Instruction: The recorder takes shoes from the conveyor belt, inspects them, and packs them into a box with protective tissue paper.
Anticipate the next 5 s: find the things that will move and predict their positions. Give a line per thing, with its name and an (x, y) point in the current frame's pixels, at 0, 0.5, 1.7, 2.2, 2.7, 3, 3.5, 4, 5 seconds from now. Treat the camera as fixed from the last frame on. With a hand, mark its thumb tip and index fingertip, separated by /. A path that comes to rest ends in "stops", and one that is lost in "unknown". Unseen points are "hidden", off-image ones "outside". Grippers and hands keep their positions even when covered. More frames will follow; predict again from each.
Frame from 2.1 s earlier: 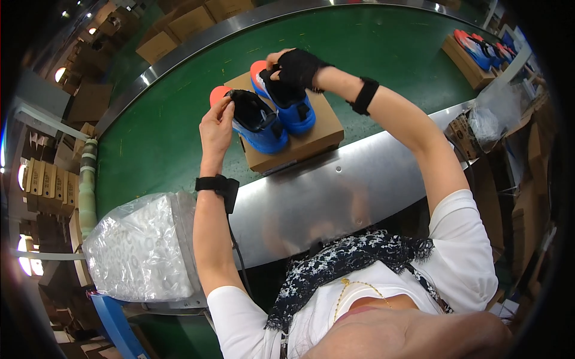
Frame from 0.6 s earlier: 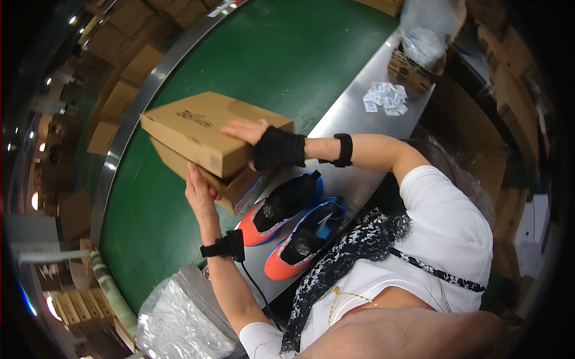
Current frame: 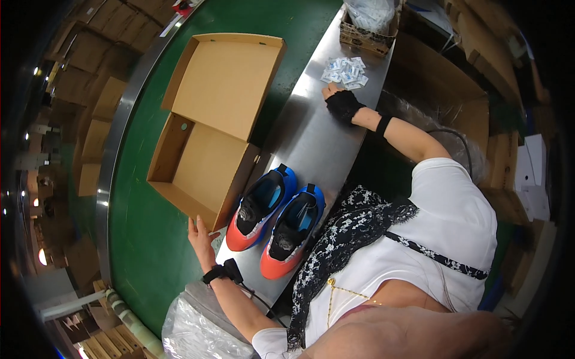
blue and coral sneaker: (292, 232) (292, 232) (292, 232) (292, 232) (292, 232) (282, 242) (192, 152) hidden hidden
brown cardboard shoebox: (208, 148) (222, 164) stops
patterned white tissue paper sheet: hidden (202, 333) (156, 258) (209, 155) (224, 113) (212, 125) (187, 186) (189, 149) (194, 149)
left hand: (199, 219)/(195, 215) (196, 326)/(190, 328) (137, 207)/(130, 203) (185, 231)/(164, 235) (205, 227)/(206, 221) (192, 228)/(192, 228) (160, 252)/(162, 249) (157, 210)/(158, 205) (229, 220)/(205, 211)
right hand: (329, 99)/(329, 96) (222, 140)/(213, 137) (173, 179)/(165, 153) outside (282, 177)/(267, 173) (308, 222)/(307, 215) (194, 148)/(204, 143) (226, 203)/(224, 196) (159, 201)/(158, 195)

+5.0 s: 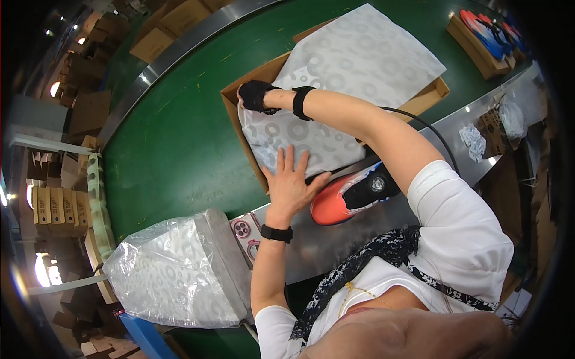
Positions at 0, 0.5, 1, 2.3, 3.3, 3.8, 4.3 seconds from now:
blue and coral sneaker: (355, 194) (355, 194) (370, 183) hidden hidden hidden hidden
brown cardboard shoebox: (301, 121) (301, 121) (295, 119) (269, 117) (147, 296) outside hidden
left hand: (324, 176)/(303, 150) (333, 193)/(313, 166) (352, 208)/(333, 182) (246, 155)/(257, 156) (183, 343)/(177, 315) (204, 282)/(190, 273) (311, 207)/(280, 186)
right hand: (243, 105)/(243, 99) (273, 111)/(269, 102) (390, 130)/(384, 118) (340, 124)/(325, 113) (403, 121)/(403, 111) (409, 120)/(407, 116) (405, 124)/(403, 122)

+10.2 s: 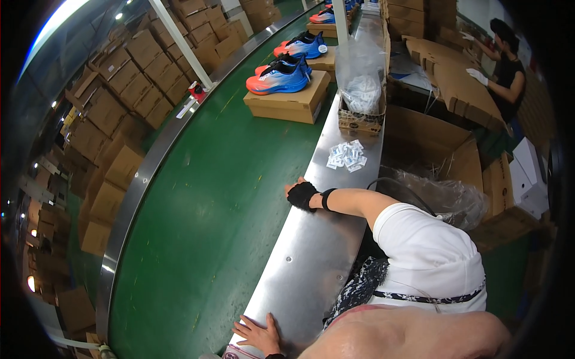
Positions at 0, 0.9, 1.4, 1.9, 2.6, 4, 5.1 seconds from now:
right hand: (291, 194)/(293, 194) (287, 193)/(290, 192) (290, 191)/(293, 191) (289, 190)/(292, 190) (288, 191)/(290, 192) (315, 237)/(304, 210) (333, 252)/(309, 219)

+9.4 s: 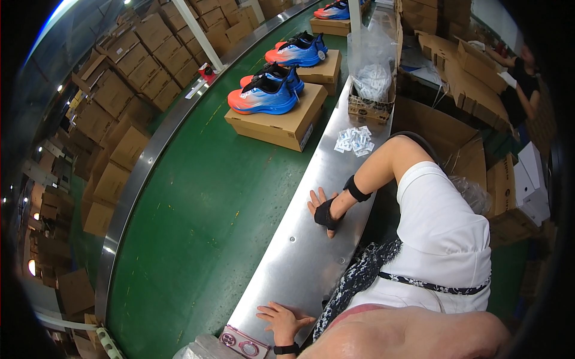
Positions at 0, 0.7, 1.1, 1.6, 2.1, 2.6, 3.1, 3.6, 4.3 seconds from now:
blue and coral sneaker: (262, 100) (262, 100) (256, 106) (258, 113) (254, 203) (289, 271) (283, 274) (314, 284) (314, 284)
blue and coral sneaker: (270, 79) (270, 79) (259, 85) (263, 86) (237, 170) (265, 218) (259, 232) (305, 248) (301, 250)
brown cardboard shoebox: (276, 123) (276, 123) (276, 123) (276, 123) (276, 123) (276, 123) (276, 123) (276, 123) (240, 155)
left hand: (312, 321)/(268, 305) (313, 320)/(268, 305) (312, 322)/(268, 307) (313, 322)/(269, 308) (240, 273)/(226, 263) (243, 249)/(232, 245) (237, 251)/(235, 249) (293, 253)/(285, 254) (269, 228)/(238, 211)

